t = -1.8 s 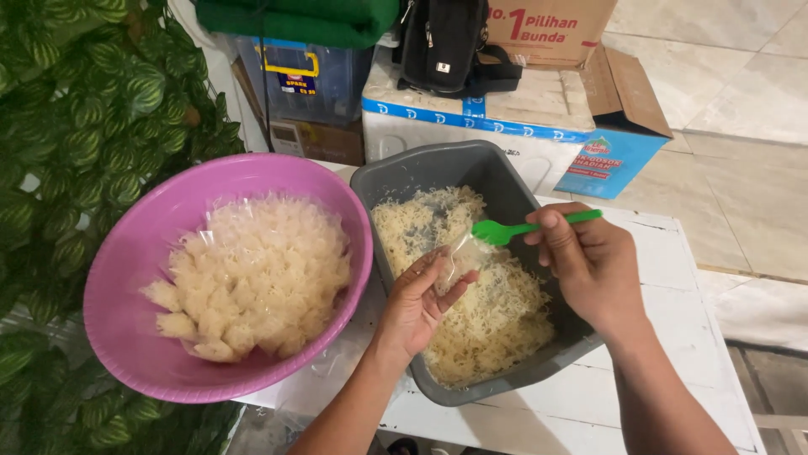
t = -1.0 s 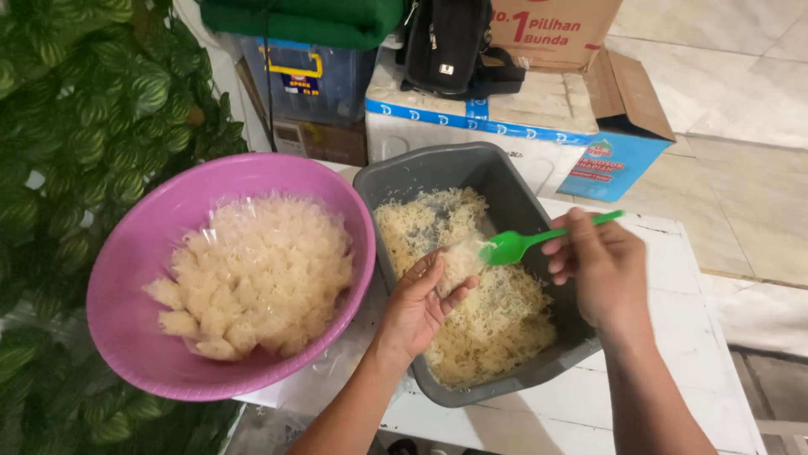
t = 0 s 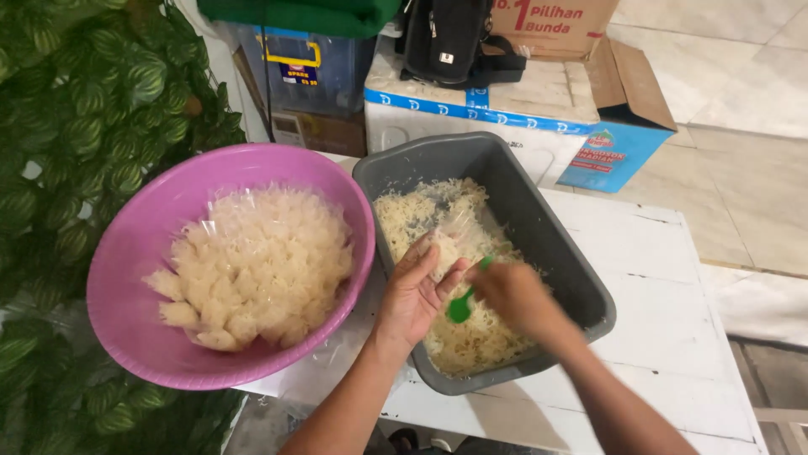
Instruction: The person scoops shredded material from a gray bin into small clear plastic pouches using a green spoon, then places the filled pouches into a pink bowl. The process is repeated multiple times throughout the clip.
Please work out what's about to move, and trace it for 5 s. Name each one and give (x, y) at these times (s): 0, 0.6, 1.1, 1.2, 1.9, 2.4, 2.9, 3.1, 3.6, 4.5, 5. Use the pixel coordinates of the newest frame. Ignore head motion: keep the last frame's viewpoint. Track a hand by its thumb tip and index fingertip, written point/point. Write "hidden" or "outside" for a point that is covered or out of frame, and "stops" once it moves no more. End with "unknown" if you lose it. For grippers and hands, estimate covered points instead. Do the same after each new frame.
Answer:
green plastic spoon: (470, 293) (466, 314) (548, 249) (564, 224) (537, 218) (509, 248) (521, 269) (518, 275) (540, 293) hidden hidden
small clear plastic pouch: (451, 246) (445, 254) (446, 254) (450, 254) (455, 250) (464, 258) (483, 286) (482, 301) (421, 303) (241, 305) (258, 332)
left hand: (434, 249)/(440, 238) (432, 249)/(434, 234) (433, 253)/(435, 235) (437, 258)/(437, 237) (433, 255)/(440, 238) (469, 270)/(458, 233) (479, 270)/(480, 267) (484, 279)/(486, 279) (407, 290)/(410, 290) (221, 308)/(233, 310) (246, 338)/(251, 338)
right hand: (480, 280)/(480, 292) (469, 284)/(468, 305) (569, 226)/(557, 236) (594, 198)/(580, 214) (566, 207)/(543, 217) (486, 255)/(482, 258) (493, 278)/(491, 283) (486, 290)/(485, 285) (513, 296)/(509, 274) unknown

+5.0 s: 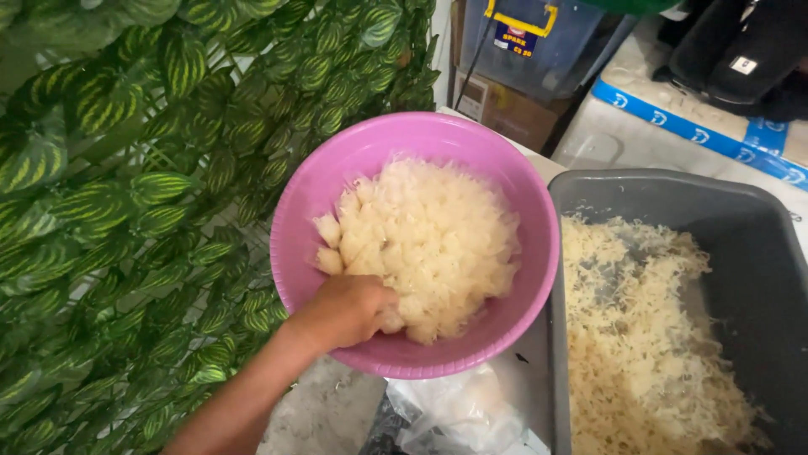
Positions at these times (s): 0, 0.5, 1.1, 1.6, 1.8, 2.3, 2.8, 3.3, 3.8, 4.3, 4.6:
small clear plastic pouch: hidden hidden hidden hidden hidden outside outside outside (678, 426) (646, 453) (663, 438)
left hand: (379, 321)/(382, 322) (374, 403)/(371, 424) (446, 387)/(449, 351) (440, 373)/(442, 362) (436, 401)/(430, 397) outside (630, 438)/outside outside/(643, 429) (607, 419)/(595, 425) (642, 454)/outside outside

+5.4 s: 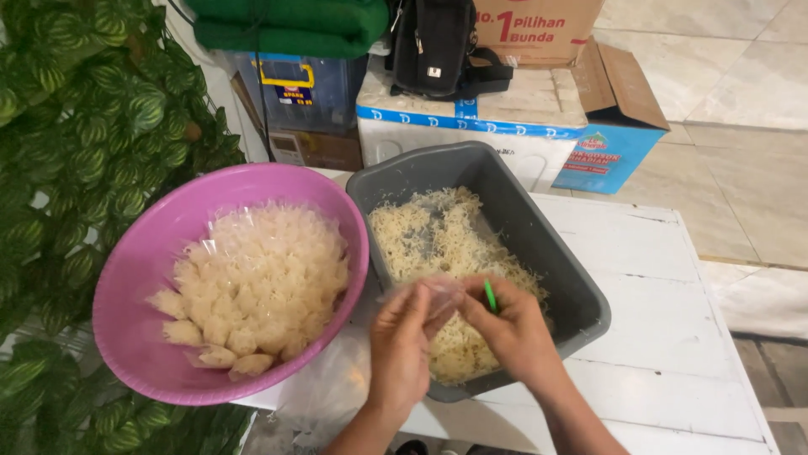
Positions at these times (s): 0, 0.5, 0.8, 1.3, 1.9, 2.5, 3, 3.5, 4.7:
green plastic spoon: (490, 296) (492, 216) (460, 212) (408, 205) (443, 318) (455, 340) (451, 353) (451, 326) (459, 326)
small clear plastic pouch: (436, 297) (346, 322) (329, 334) (341, 356) (331, 350) (348, 347) (346, 350) stops
left hand: (421, 291)/(434, 280) (335, 319)/(317, 282) (319, 339)/(301, 299) (333, 364)/(319, 322) (323, 351)/(311, 314) (347, 348)/(339, 311) (344, 351)/(338, 314) (341, 350)/(336, 316) (342, 351)/(342, 322)
right hand: (461, 293)/(453, 292) (488, 210)/(489, 213) (448, 243)/(470, 260) (398, 214)/(398, 207) (437, 330)/(436, 332) (444, 355)/(440, 357) (431, 350)/(442, 371) (449, 326)/(443, 333) (447, 320)/(460, 347)

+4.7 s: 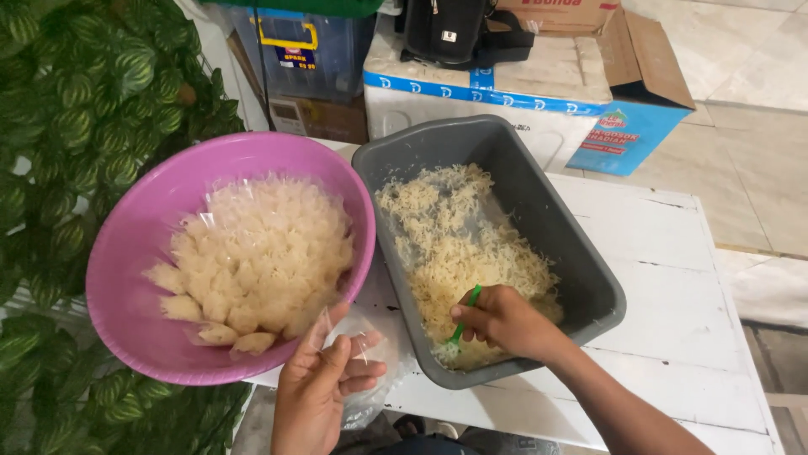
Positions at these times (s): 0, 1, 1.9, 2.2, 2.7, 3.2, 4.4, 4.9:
green plastic spoon: (466, 316) (456, 328) (499, 279) (512, 269) (531, 247) (522, 249) (538, 249) (520, 253)
small clear plastic pouch: (345, 336) (368, 290) (384, 260) (398, 253) (407, 261) (411, 262) (425, 259) (426, 263)
left hand: (345, 341)/(345, 309) (366, 293)/(380, 275) (390, 250)/(400, 241) (396, 250)/(412, 241) (405, 252)/(424, 246) (409, 253)/(426, 246) (419, 245)/(437, 240) (436, 257)/(442, 242)
right hand: (454, 309)/(466, 337) (443, 326)/(450, 340) (513, 251)/(506, 271) (531, 241)/(521, 261) (558, 224)/(543, 244) (548, 225)/(531, 244) (568, 228)/(550, 242) (547, 230)/(532, 248)

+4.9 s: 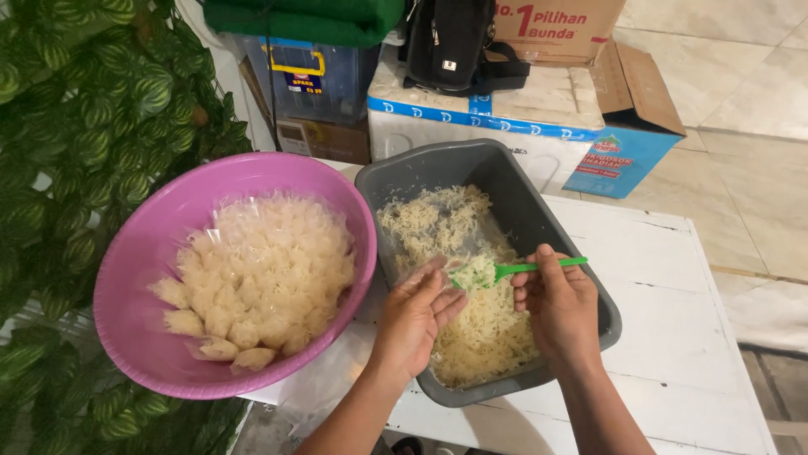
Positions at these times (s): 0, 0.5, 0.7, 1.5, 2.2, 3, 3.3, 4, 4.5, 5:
green plastic spoon: (519, 268) (538, 272) (546, 275) (527, 273) (530, 269) (543, 267) (531, 271) (559, 271) (557, 270) (564, 271)
small clear plastic pouch: (428, 277) (423, 270) (425, 271) (429, 275) (439, 278) (437, 275) (437, 280) (438, 284) (445, 281) (449, 279)
left hand: (438, 271)/(444, 256) (427, 264)/(425, 251) (425, 265)/(429, 256) (436, 267)/(439, 256) (433, 268)/(449, 257) (442, 276)/(445, 256) (451, 280)/(461, 261) (444, 278)/(450, 261) (449, 282)/(452, 260) (450, 280)/(456, 266)
right hand: (544, 247)/(530, 263) (567, 251)/(553, 265) (569, 254)/(555, 267) (557, 253)/(540, 266) (558, 248)/(543, 263) (574, 244)/(557, 262) (558, 247)/(544, 265) (590, 246)/(572, 264) (588, 246)/(570, 265) (596, 247)/(577, 265)

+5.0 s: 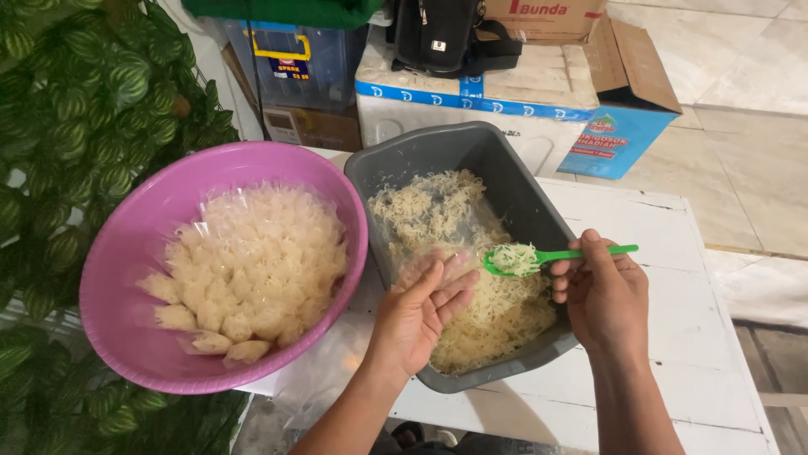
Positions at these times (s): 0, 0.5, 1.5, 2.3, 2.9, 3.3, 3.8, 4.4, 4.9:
green plastic spoon: (557, 255) (555, 257) (531, 253) (509, 250) (563, 235) (457, 311) (470, 312) (553, 235) (525, 220)
small clear plastic pouch: (441, 267) (430, 261) (438, 272) (454, 271) (443, 264) (434, 246) (437, 244) (445, 249) (451, 250)
left hand: (441, 268)/(448, 254) (438, 261)/(442, 256) (447, 263)/(451, 253) (415, 255)/(447, 240) (420, 252)/(433, 269) (428, 237)/(427, 237) (429, 234)/(431, 232) (436, 240)/(440, 238) (441, 241)/(444, 239)
right hand: (589, 230)/(571, 249) (590, 233)/(571, 248) (562, 229)/(546, 244) (521, 224)/(513, 242) (581, 220)/(565, 239) (455, 299)/(457, 316) (471, 285)/(474, 304) (579, 208)/(561, 227) (545, 195)/(533, 215)

